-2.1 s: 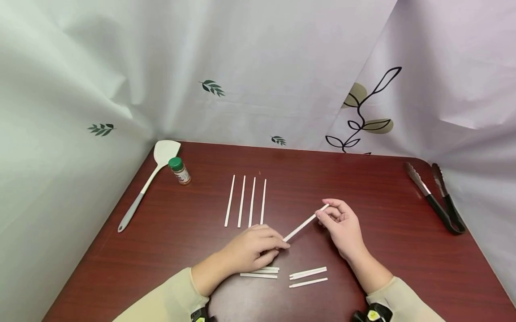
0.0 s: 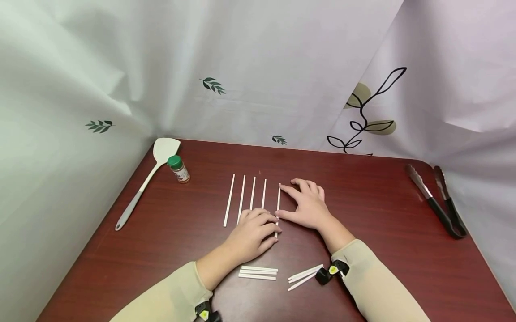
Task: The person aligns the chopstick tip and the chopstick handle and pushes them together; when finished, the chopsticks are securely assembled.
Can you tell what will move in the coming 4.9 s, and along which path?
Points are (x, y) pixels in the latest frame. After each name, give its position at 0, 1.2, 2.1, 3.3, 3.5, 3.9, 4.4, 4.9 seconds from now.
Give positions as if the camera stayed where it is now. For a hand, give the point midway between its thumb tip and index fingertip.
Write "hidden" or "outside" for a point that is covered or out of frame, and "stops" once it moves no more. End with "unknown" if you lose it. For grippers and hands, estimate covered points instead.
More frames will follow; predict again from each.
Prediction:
white chopstick handle: (260, 268) (260, 268) (261, 270) (261, 271) (261, 272) (261, 269) (261, 258) (266, 259)
white chopstick tip: (306, 271) (306, 271) (308, 274) (310, 281) (310, 281) (310, 275) (313, 254) (310, 261)
left hand: (276, 238) (274, 249) (267, 272) (268, 279) (268, 281) (268, 278) (268, 264) (272, 264)
right hand: (275, 200) (292, 229) (303, 279) (306, 289) (306, 290) (306, 281) (304, 257) (299, 262)

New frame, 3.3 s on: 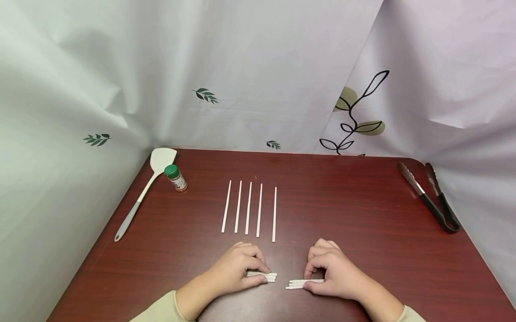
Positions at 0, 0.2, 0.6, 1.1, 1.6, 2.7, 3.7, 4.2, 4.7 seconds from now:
white chopstick handle: (259, 274) (259, 274) (259, 271) (258, 260) (263, 261) (268, 266) stops
white chopstick tip: (307, 281) (307, 281) (307, 275) (309, 254) (306, 262) (302, 273) (305, 269) stops
left hand: (265, 282) (266, 283) (266, 280) (265, 266) (268, 266) (273, 273) stops
right hand: (304, 289) (304, 290) (303, 281) (300, 257) (295, 263) (289, 276) stops

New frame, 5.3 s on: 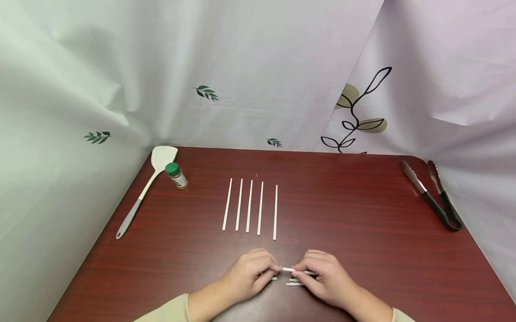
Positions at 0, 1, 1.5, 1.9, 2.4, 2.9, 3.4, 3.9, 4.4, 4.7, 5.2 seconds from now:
white chopstick handle: (274, 267) (281, 270) (298, 266) (298, 251) (295, 231) (292, 225) stops
white chopstick tip: (307, 272) (312, 249) (309, 229) (304, 216) (296, 202) (291, 198) stops
left hand: (276, 275) (283, 282) (299, 280) (299, 263) (295, 244) (293, 237) (291, 234) (291, 233) (297, 244) (296, 251) (289, 256)
right hand: (289, 279) (309, 250) (311, 221) (305, 208) (293, 196) (288, 193) (287, 191) (287, 190) (292, 191) (294, 195) (298, 206)

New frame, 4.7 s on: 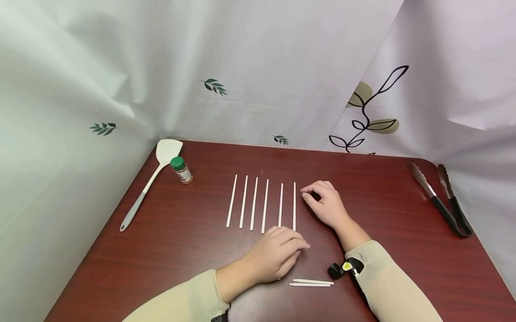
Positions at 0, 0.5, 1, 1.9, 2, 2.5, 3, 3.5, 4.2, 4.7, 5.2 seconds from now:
white chopstick handle: (271, 272) (271, 272) (271, 272) (271, 272) (263, 272) (263, 273) (264, 273) (266, 272) (266, 264) (269, 261) (276, 269)
white chopstick tip: (313, 281) (313, 281) (313, 281) (313, 281) (311, 281) (310, 278) (310, 280) (311, 281) (312, 262) (310, 268) (308, 273)
left hand: (302, 252) (294, 256) (283, 262) (266, 272) (267, 274) (268, 280) (267, 280) (267, 278) (267, 268) (270, 265) (276, 272)
right hand: (300, 194) (304, 205) (305, 228) (298, 287) (299, 286) (297, 285) (298, 287) (299, 288) (294, 263) (291, 271) (289, 277)

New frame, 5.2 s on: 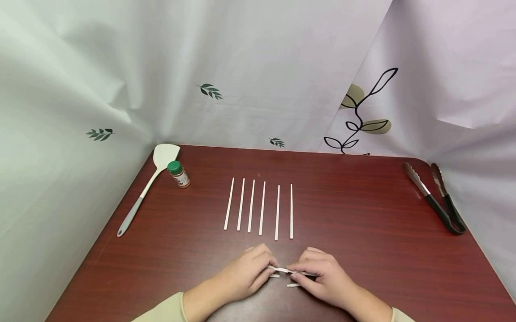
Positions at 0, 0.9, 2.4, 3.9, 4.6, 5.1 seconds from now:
white chopstick handle: (272, 267) (273, 268) (275, 269) (292, 264) (309, 256) (311, 237)
white chopstick tip: (306, 273) (306, 268) (309, 273) (317, 235) (315, 220) (311, 206)
left hand: (273, 273) (273, 273) (277, 275) (288, 282) (309, 270) (312, 251)
right hand: (286, 277) (289, 277) (288, 280) (315, 233) (310, 210) (306, 198)

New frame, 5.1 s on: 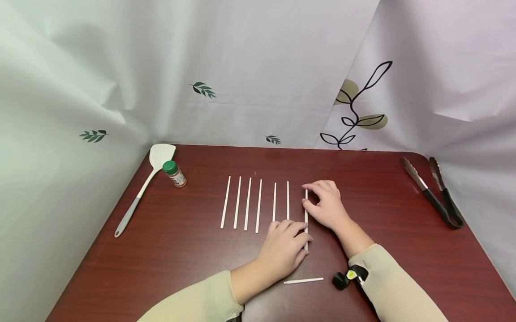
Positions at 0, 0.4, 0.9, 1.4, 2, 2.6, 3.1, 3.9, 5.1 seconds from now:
white chopstick handle: (306, 234) (306, 228) (304, 225) stops
white chopstick handle: (259, 277) (259, 277) (259, 277) (259, 277) (259, 277) (259, 277) (259, 277) (259, 277) (256, 266)
white chopstick tip: (304, 280) (304, 280) (304, 280) (304, 280) (304, 280) (304, 280) (304, 280) (304, 280) (299, 268)
left hand: (307, 249) (307, 241) (305, 235) (305, 235) (306, 240) (299, 250) (284, 260) (263, 275) (263, 266)
right hand: (302, 195) (299, 192) (298, 191) (297, 191) (303, 193) (304, 211) (303, 234) (288, 294) (284, 270)

